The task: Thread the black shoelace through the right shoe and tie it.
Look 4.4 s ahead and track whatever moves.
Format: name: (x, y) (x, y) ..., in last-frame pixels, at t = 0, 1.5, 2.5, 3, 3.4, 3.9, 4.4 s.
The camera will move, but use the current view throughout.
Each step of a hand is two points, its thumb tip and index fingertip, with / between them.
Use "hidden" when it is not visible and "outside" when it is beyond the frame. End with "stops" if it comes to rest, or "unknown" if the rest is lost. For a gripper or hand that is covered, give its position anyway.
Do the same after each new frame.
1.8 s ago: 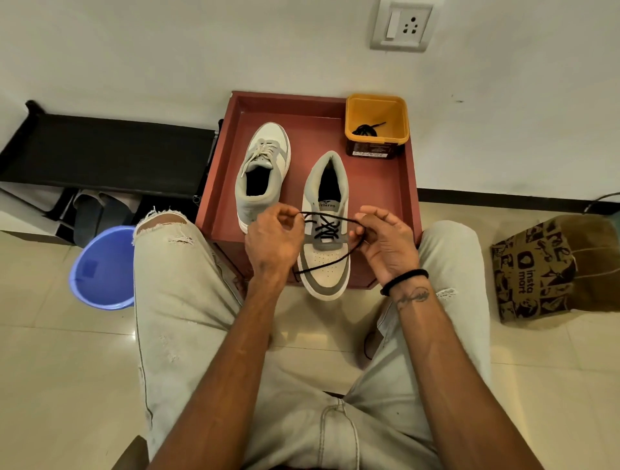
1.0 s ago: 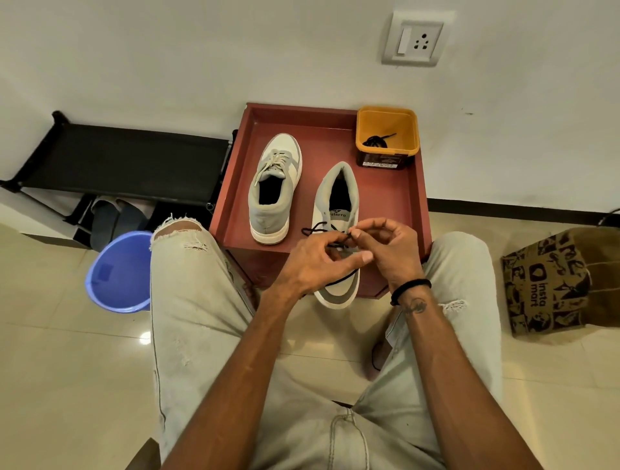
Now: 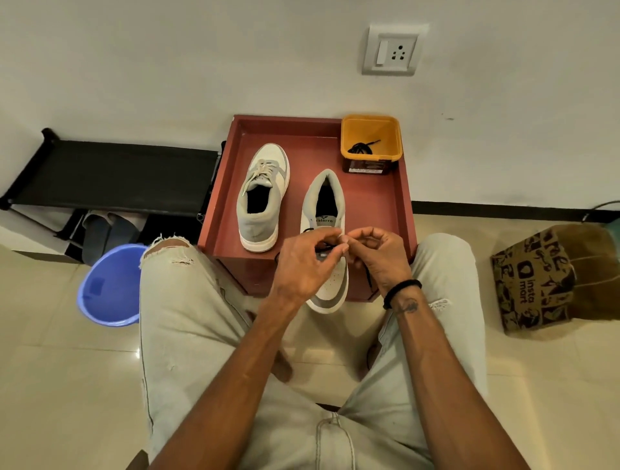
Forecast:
left hand: (346, 246)/(342, 231) (320, 227)/(322, 219) (327, 227)/(328, 227) (329, 227)/(330, 224) (330, 228)/(331, 221) (330, 230)/(331, 226) (330, 230)/(330, 226)
right hand: (343, 240)/(348, 241) (328, 234)/(343, 222) (335, 230)/(338, 227) (336, 229)/(336, 228) (348, 230)/(346, 230) (356, 223)/(354, 223) (359, 238)/(353, 242)

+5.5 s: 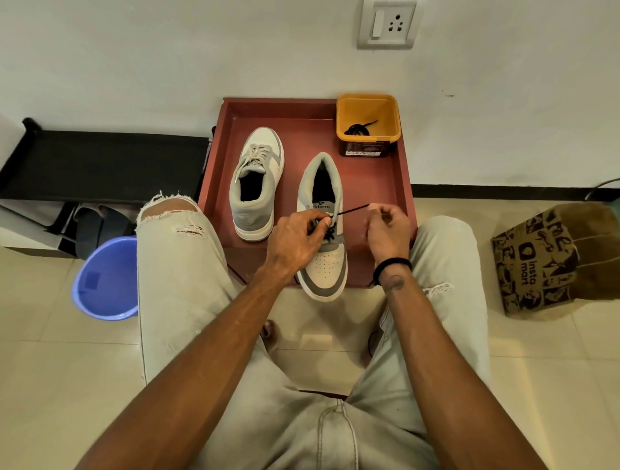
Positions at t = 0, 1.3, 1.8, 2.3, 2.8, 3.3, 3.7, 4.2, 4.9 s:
black shoelace: (329, 231) (328, 229) (322, 227) (320, 227) (317, 226) (320, 226) (324, 224) (319, 228) (314, 231)
left hand: (326, 217)/(327, 215) (324, 216)/(319, 208) (304, 223)/(305, 188) (308, 201)/(303, 197) (285, 187)/(296, 195) (304, 205)/(306, 189) (320, 214)/(322, 209) (317, 210)/(301, 210) (305, 208)/(297, 205)
right hand: (374, 206)/(370, 209) (406, 204)/(403, 198) (410, 200)/(420, 188) (364, 200)/(359, 195) (327, 237)/(326, 237) (352, 203)/(359, 201) (325, 214)/(324, 204) (323, 207)/(324, 200) (314, 205)/(309, 204)

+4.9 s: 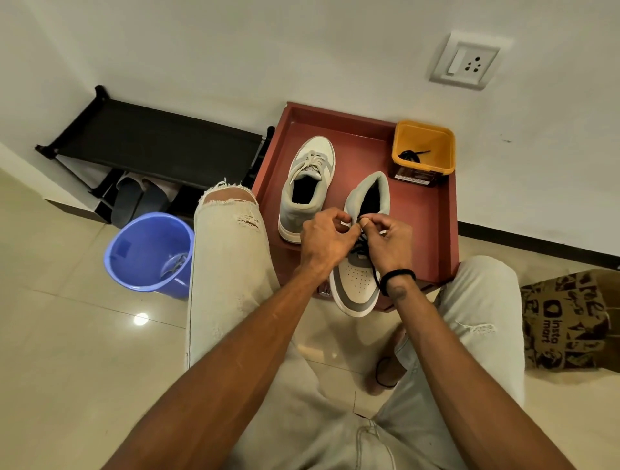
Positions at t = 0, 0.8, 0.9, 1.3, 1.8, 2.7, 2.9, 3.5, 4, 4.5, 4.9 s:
left hand: (357, 222)/(348, 217) (354, 223)/(346, 217) (354, 222)/(347, 216) (354, 218)/(348, 218) (314, 176)/(317, 183) (317, 185)/(316, 185) (319, 188)/(310, 175) (322, 208)/(322, 208) (351, 226)/(340, 196) (348, 242)/(346, 207) (370, 209)/(377, 209)
right hand: (365, 221)/(360, 218) (362, 222)/(356, 222) (362, 218)/(356, 220) (364, 220)/(363, 227) (368, 251)/(371, 233) (371, 263)/(376, 228) (374, 261)/(382, 220) (374, 258)/(385, 225) (375, 253)/(385, 216) (374, 234)/(389, 232) (356, 241)/(373, 219)

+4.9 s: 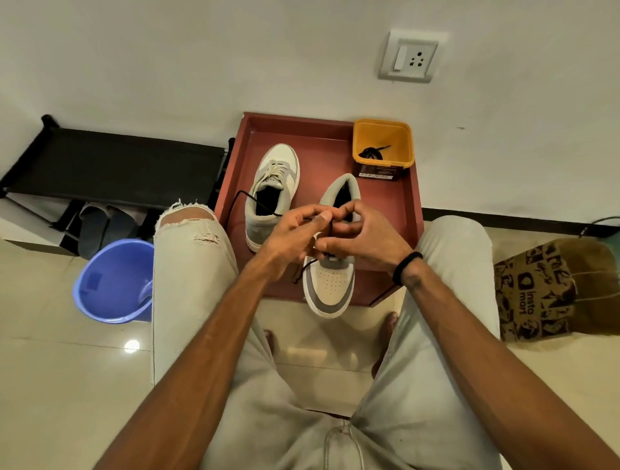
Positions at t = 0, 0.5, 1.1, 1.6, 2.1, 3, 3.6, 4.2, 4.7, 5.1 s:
black shoelace: (327, 247) (335, 236) (335, 238) (338, 243) (338, 243) (340, 244) (343, 244) (339, 238) stops
left hand: (330, 214)/(338, 212) (308, 216)/(302, 221) (301, 202)/(299, 198) (341, 226)/(340, 208) (340, 222)/(334, 197) (344, 223)/(345, 219) (348, 226)/(350, 220) (353, 230)/(346, 220) stops
right hand: (321, 247)/(337, 222) (381, 189)/(380, 183) (365, 205)/(363, 200) (347, 223)/(347, 219) (352, 222)/(348, 218) (366, 232)/(358, 216) (357, 231)/(359, 211) (364, 213)/(369, 204) (363, 223)/(357, 222) (363, 221)/(361, 225)

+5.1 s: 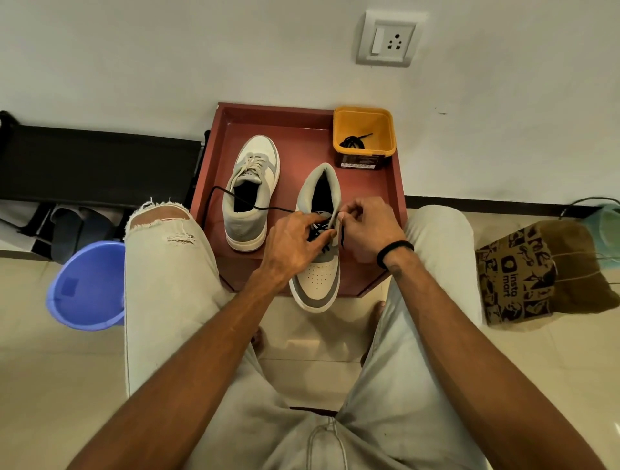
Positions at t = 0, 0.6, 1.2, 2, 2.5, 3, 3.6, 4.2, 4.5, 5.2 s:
left hand: (334, 229)/(325, 213) (331, 225)/(322, 208) (331, 226)/(322, 209) (292, 211)/(290, 216) (289, 188)/(281, 205) (323, 235)/(282, 196) (300, 225)/(279, 197) (329, 229)/(290, 190) (317, 222)/(303, 199) (299, 226)/(276, 202)
right hand: (344, 213)/(342, 218) (352, 198)/(349, 201) (363, 182)/(360, 184) (350, 212)/(345, 213) (358, 215)/(363, 230) (320, 238)/(347, 193) (323, 228)/(325, 222) (329, 224)/(329, 220) (331, 224)/(332, 220) (338, 214)/(351, 193)

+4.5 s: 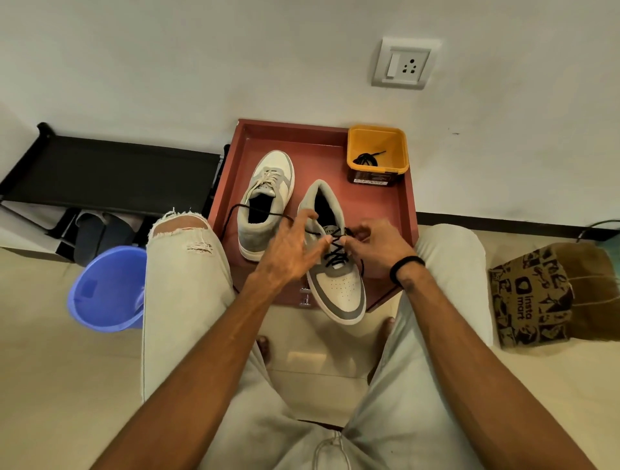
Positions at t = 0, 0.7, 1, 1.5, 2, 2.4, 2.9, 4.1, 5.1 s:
black shoelace: (335, 250) (327, 243) (331, 245) (329, 240) (328, 242) (328, 241) (326, 241) (329, 243) (319, 242)
white and grey sneaker with black lace: (332, 253) (326, 249) (328, 249) (327, 247) (326, 247) (326, 247) (325, 248) (324, 254) (318, 249)
left hand: (329, 236)/(317, 214) (312, 239)/(290, 215) (331, 238)/(304, 211) (321, 239)/(311, 210) (308, 226)/(309, 216) (295, 221)/(291, 216) (301, 232)/(315, 204) (316, 250)/(302, 240) (302, 211)/(298, 229)
right hand: (342, 238)/(344, 235) (350, 230)/(363, 209) (330, 234)/(345, 220) (334, 239)/(346, 207) (352, 234)/(346, 209) (367, 231)/(363, 231) (330, 221)/(334, 225) (326, 263)/(342, 260) (340, 217)/(336, 235)

